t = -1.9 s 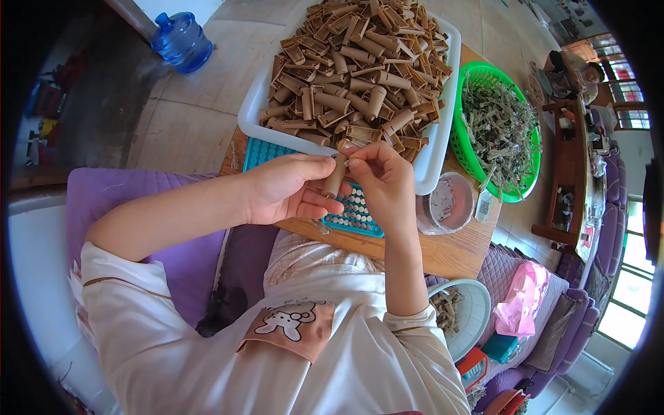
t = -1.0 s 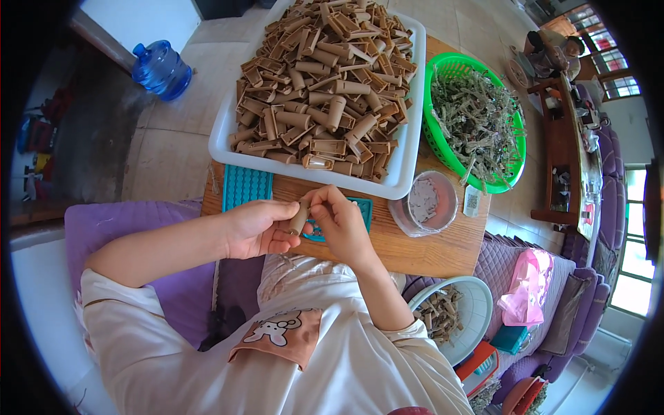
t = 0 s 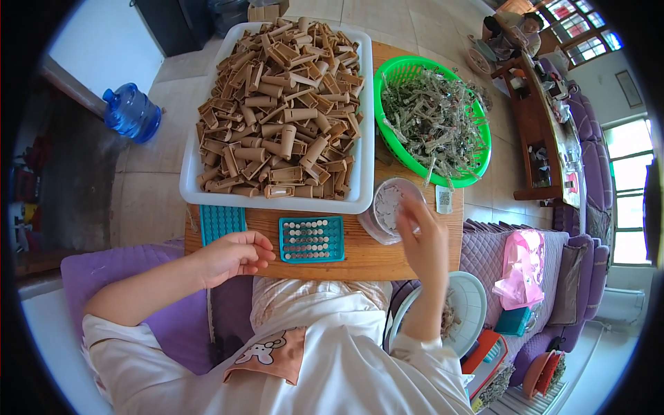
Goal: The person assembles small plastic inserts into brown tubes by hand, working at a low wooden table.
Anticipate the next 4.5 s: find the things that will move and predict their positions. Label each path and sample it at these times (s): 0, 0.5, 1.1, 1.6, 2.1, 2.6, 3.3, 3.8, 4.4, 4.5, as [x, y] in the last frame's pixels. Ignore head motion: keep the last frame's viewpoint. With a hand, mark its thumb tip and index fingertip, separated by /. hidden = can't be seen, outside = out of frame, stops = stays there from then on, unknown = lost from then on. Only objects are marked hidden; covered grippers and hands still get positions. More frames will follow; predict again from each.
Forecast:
brown half-tube casing: hidden [330, 81] [276, 204] [261, 254] [248, 259] [252, 264] [255, 267] stops
bundled wire light string with switch: hidden hidden hidden hidden [462, 138] [468, 119] [538, 82] [476, 115] [480, 112] [492, 111]
left hand: [260, 255]/[268, 246] [263, 272]/[272, 265] [235, 204]/[262, 227] [259, 245]/[263, 273] [250, 240]/[263, 254] [255, 249]/[265, 263] [257, 253]/[267, 268] stops
right hand: [404, 219]/[407, 204] [324, 102]/[329, 93] [276, 216]/[273, 189] [265, 267]/[259, 228] [458, 134]/[462, 140] [459, 124]/[470, 123] [541, 96]/[539, 85] [490, 109]/[488, 101] [499, 110]/[493, 101] [498, 112]/[492, 102]

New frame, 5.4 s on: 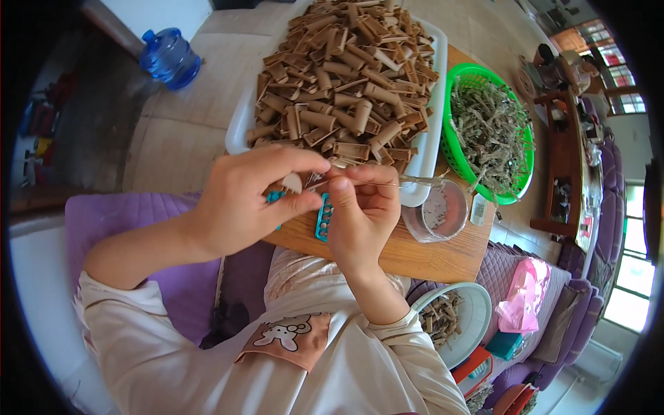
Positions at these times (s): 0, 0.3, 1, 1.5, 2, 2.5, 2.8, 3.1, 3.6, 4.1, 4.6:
brown half-tube casing: [289, 184] [289, 175] [290, 187] [288, 170] [309, 176] [322, 198] [310, 161] [309, 166] [308, 178] [306, 159] [300, 149]
bundled wire light string with switch: [389, 177] [323, 182] [326, 198] [349, 184] [331, 186] [339, 207] [310, 171] [312, 172] [310, 182] [314, 178] [308, 176]
left hand: [318, 205]/[320, 164] [308, 193]/[309, 165] [317, 220]/[309, 190] [288, 158]/[322, 169] [322, 206]/[327, 166] [318, 237]/[329, 177] [316, 194]/[330, 147] [302, 155]/[323, 138] [318, 165]/[329, 160] [313, 156]/[323, 148] [289, 132]/[309, 120]
right hand: [340, 180]/[354, 170] [320, 252]/[325, 229] [329, 210]/[339, 190] [346, 198]/[358, 177] [333, 198]/[347, 192] [329, 213]/[347, 208] [318, 207]/[324, 183] [330, 180]/[341, 167] [324, 188]/[328, 182] [319, 194]/[333, 185] [322, 184]/[340, 169]

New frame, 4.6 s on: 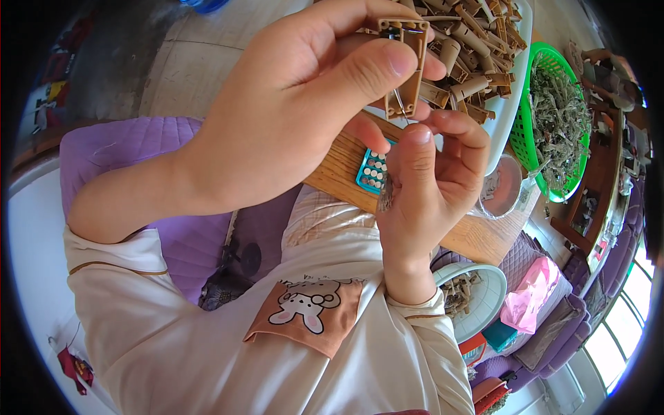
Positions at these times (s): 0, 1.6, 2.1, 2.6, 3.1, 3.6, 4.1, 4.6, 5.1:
brown half-tube casing: [402, 68] [385, 187] [379, 188] [379, 190] [380, 194] [362, 185] [367, 194] [372, 189] [380, 187]
bundled wire light string with switch: [402, 112] [363, 210] hidden hidden hidden hidden hidden hidden hidden
silver button battery: hidden [416, 177] [383, 196] hidden hidden hidden hidden hidden hidden
silver button battery: hidden hidden hidden [422, 161] [394, 204] [367, 189] hidden hidden hidden
silver button battery: hidden hidden hidden hidden hidden hidden hidden [419, 184] [401, 193]
left hand: [405, 36]/[413, 35] [389, 195]/[400, 180] [369, 207]/[387, 189] [376, 200]/[389, 195] [373, 207]/[388, 195] [362, 198]/[372, 190] [363, 202]/[376, 202] [372, 195]/[385, 192] [377, 199]/[390, 186]
right hand: [416, 128]/[441, 114] [421, 179]/[426, 170] [381, 204]/[403, 206] [427, 162]/[428, 156] [394, 203]/[412, 207] [372, 204]/[381, 194] [420, 186]/[425, 175] [420, 186]/[425, 168] [398, 199]/[422, 190]

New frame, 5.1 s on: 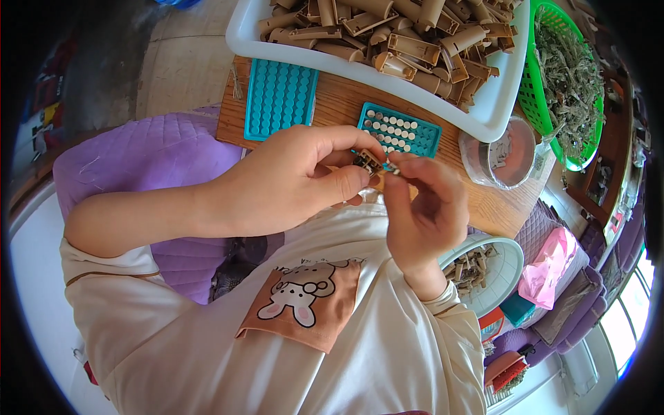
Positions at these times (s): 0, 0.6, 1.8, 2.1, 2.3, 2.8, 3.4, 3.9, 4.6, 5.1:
brown half-tube casing: [366, 164] [366, 159] [364, 121] [365, 104] [368, 91] [374, 99] [389, 128] [387, 137] [376, 134] [332, 94]
brown half-tube cover: hidden hidden [443, 84] [452, 133] [417, 120] [406, 106] [419, 135] [418, 142] [391, 129] [343, 97]
silver button battery: [392, 169] [374, 165] hidden hidden hidden hidden hidden hidden hidden hidden
left hand: [362, 179]/[379, 162] [355, 176]/[373, 154] [365, 106]/[387, 83] [359, 90]/[382, 53] [359, 101]/[380, 52] [375, 142]/[388, 68] [382, 180]/[405, 96] [383, 191]/[406, 104] [390, 190]/[388, 115] [339, 68]/[376, 78]
right hand: [390, 175]/[415, 165] [373, 172]/[396, 171] [425, 98]/[435, 75] [424, 152]/[449, 90] [395, 149]/[421, 96] [366, 137]/[394, 101] [373, 167]/[411, 126] [379, 174]/[412, 134] [315, 154]/[329, 132] [386, 173]/[390, 145]

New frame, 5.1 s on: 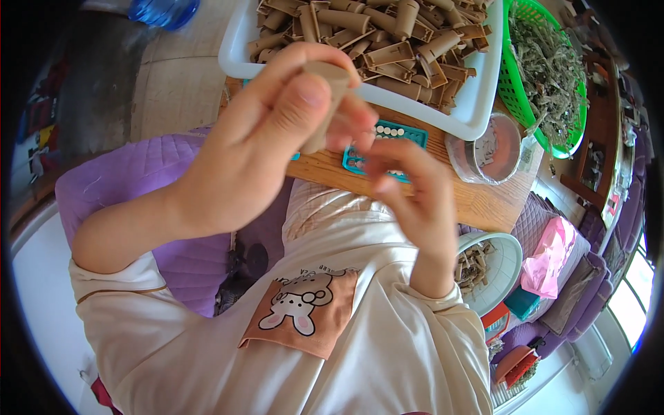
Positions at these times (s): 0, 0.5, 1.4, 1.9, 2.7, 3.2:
brown half-tube casing: [320, 106] [348, 153] [340, 159] [340, 156] [339, 158] [337, 141]
brown half-tube cover: [330, 108] [355, 156] [347, 162] [347, 159] [346, 161] [345, 142]
left hand: [324, 83]/[358, 89] [359, 146]/[372, 141] [344, 129]/[363, 141] [346, 130]/[365, 142] [342, 131]/[362, 145] [333, 109]/[359, 132]
right hand: [375, 176]/[378, 150] [488, 141]/[488, 133] [485, 137]/[484, 132] [503, 142]/[503, 138] [498, 139]/[498, 136] [503, 144]/[501, 137]

